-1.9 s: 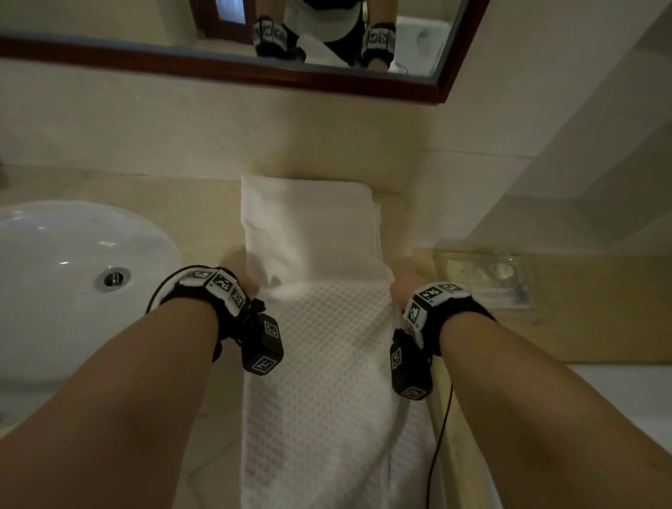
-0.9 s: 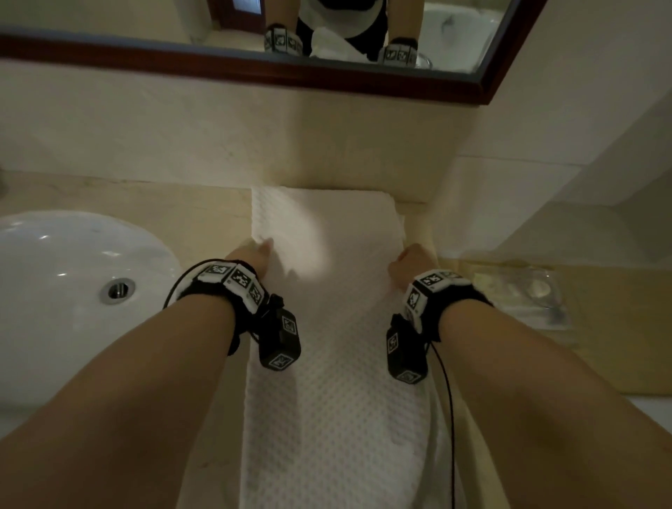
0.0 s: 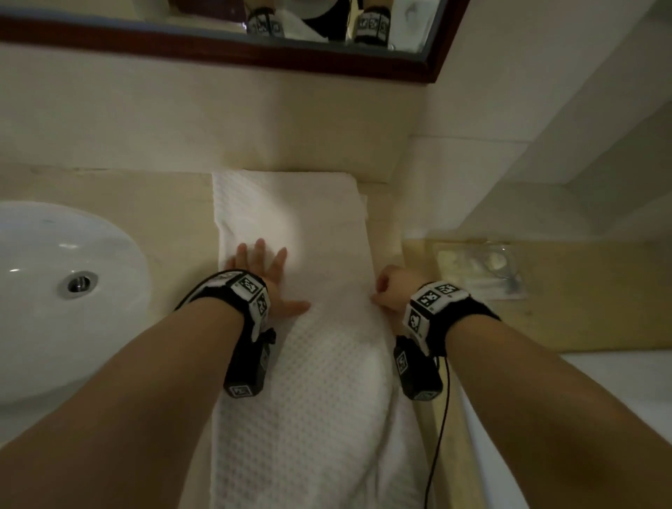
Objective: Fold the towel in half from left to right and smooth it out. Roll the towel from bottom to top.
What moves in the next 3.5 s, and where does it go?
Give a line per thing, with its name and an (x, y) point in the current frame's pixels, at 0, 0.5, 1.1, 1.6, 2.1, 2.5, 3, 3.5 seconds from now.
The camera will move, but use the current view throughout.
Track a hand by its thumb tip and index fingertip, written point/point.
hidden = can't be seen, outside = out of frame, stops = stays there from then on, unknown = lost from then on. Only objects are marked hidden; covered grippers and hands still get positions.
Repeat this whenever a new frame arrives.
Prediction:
white textured towel: (310, 325) (311, 344) (316, 348) (306, 344) (321, 350) (306, 358) (305, 383) (291, 401)
left hand: (306, 306)/(280, 249) (333, 369)/(326, 317) (357, 423)/(351, 357) (363, 443)/(370, 384) outside/(390, 418) outside/(412, 435) (300, 478)/(302, 447) outside
right hand: (371, 294)/(379, 287) (372, 376)/(381, 384) (409, 504)/(407, 497) (418, 463)/(417, 450) outside/(434, 504) outside/(434, 482) (399, 455)/(395, 427) outside/(246, 503)

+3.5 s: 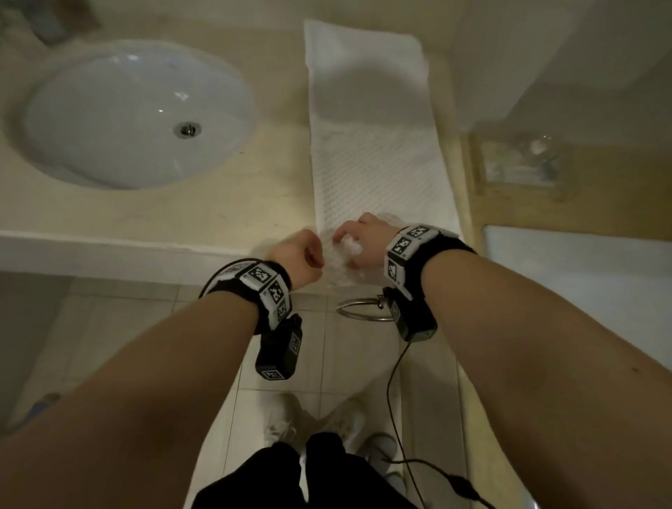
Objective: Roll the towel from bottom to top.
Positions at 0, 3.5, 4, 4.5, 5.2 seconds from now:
white textured towel: (376, 152) (384, 158) (380, 157) (354, 151) (354, 147)
left hand: (319, 268)/(321, 256) (377, 189)/(363, 150) (383, 174)/(364, 136) (352, 155)/(341, 107) (349, 166)/(335, 136)

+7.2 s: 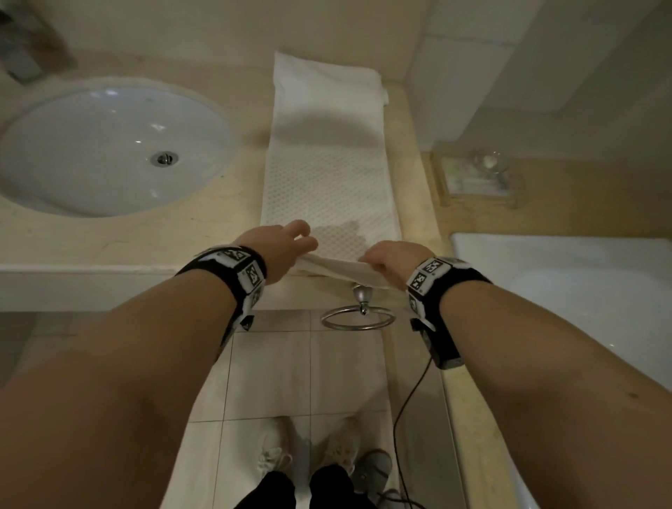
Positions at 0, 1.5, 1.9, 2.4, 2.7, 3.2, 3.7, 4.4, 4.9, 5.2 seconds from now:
white textured towel: (329, 173) (337, 169) (336, 166) (334, 164) (332, 162) (327, 162) (335, 151) (333, 145) (330, 140) (329, 141)
left hand: (289, 258)/(311, 244) (267, 243)/(261, 246) (292, 280)/(276, 238) (281, 239)/(279, 236) (285, 240)/(294, 242) (292, 249)/(293, 240) (292, 218)/(296, 205) (296, 219)/(302, 183) (303, 193)/(306, 177) (297, 209)/(310, 181)
right hand: (371, 263)/(361, 258) (402, 247)/(387, 245) (390, 245)/(391, 245) (392, 236)/(393, 220) (367, 242)/(367, 239) (365, 248)/(348, 234) (359, 218)/(357, 215) (360, 210)/(356, 204) (340, 216)/(340, 200) (349, 194)/(345, 192)

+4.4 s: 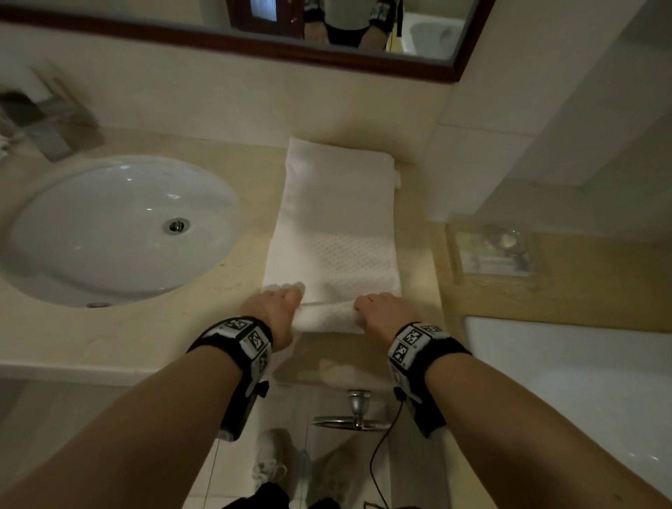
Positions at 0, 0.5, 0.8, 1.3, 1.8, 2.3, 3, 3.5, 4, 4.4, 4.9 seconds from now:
white textured towel: (336, 244) (333, 238) (332, 237) (332, 245) (332, 234) (332, 247) (333, 237) (321, 245) (314, 246) (315, 235) (317, 252)
left hand: (290, 323)/(301, 280) (300, 292)/(306, 272) (293, 309)/(310, 277) (303, 290)/(306, 285) (311, 288)/(317, 262) (319, 296)/(329, 272) (326, 288)/(335, 254) (302, 300)/(307, 276) (310, 290)/(324, 253) (301, 282)/(308, 247) (301, 289)/(323, 244)
right hand: (360, 314)/(357, 304) (337, 319)/(340, 299) (349, 296)/(346, 289) (343, 310)/(334, 284) (329, 285)/(330, 262) (343, 292)/(336, 283) (347, 286)/(342, 262) (333, 281)/(325, 261) (336, 282)/(333, 271) (326, 286)/(327, 262) (328, 284)/(323, 267)

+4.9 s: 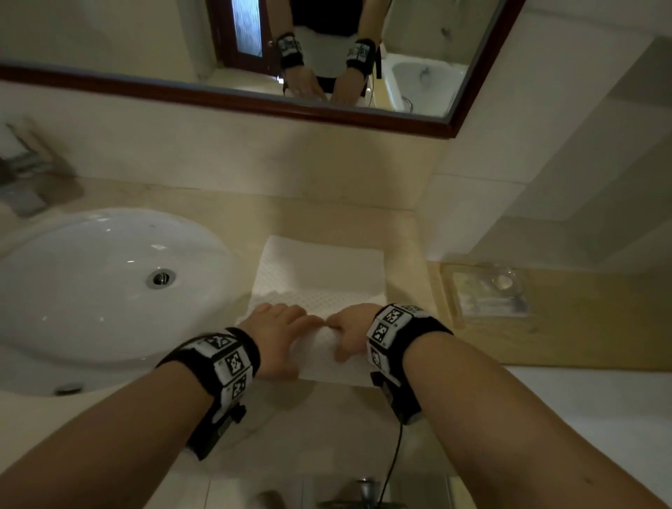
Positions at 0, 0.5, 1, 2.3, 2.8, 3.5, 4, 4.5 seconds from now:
white textured towel: (319, 320) (323, 310) (324, 293) (329, 287) (326, 301) (207, 312) (54, 358) outside
left hand: (304, 365)/(325, 311) (295, 342)/(312, 303) (294, 316)/(322, 268) (312, 301)/(319, 250) (303, 314)/(318, 269) (166, 328)/(196, 274) outside/(27, 310) outside
right hand: (332, 357)/(325, 333) (321, 359)/(316, 305) (324, 311)/(330, 269) (347, 315)/(335, 256) (348, 328)/(337, 259) (243, 329)/(230, 274) (103, 361)/(73, 286) outside

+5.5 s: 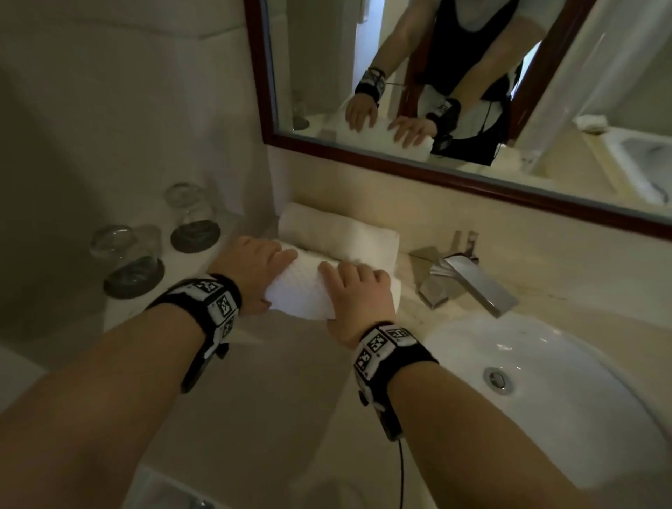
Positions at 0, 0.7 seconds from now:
white textured towel: (304, 288) (292, 331)
left hand: (279, 299)/(297, 244) (286, 354)/(286, 297)
right hand: (330, 315)/(326, 262) (305, 364)/(302, 315)

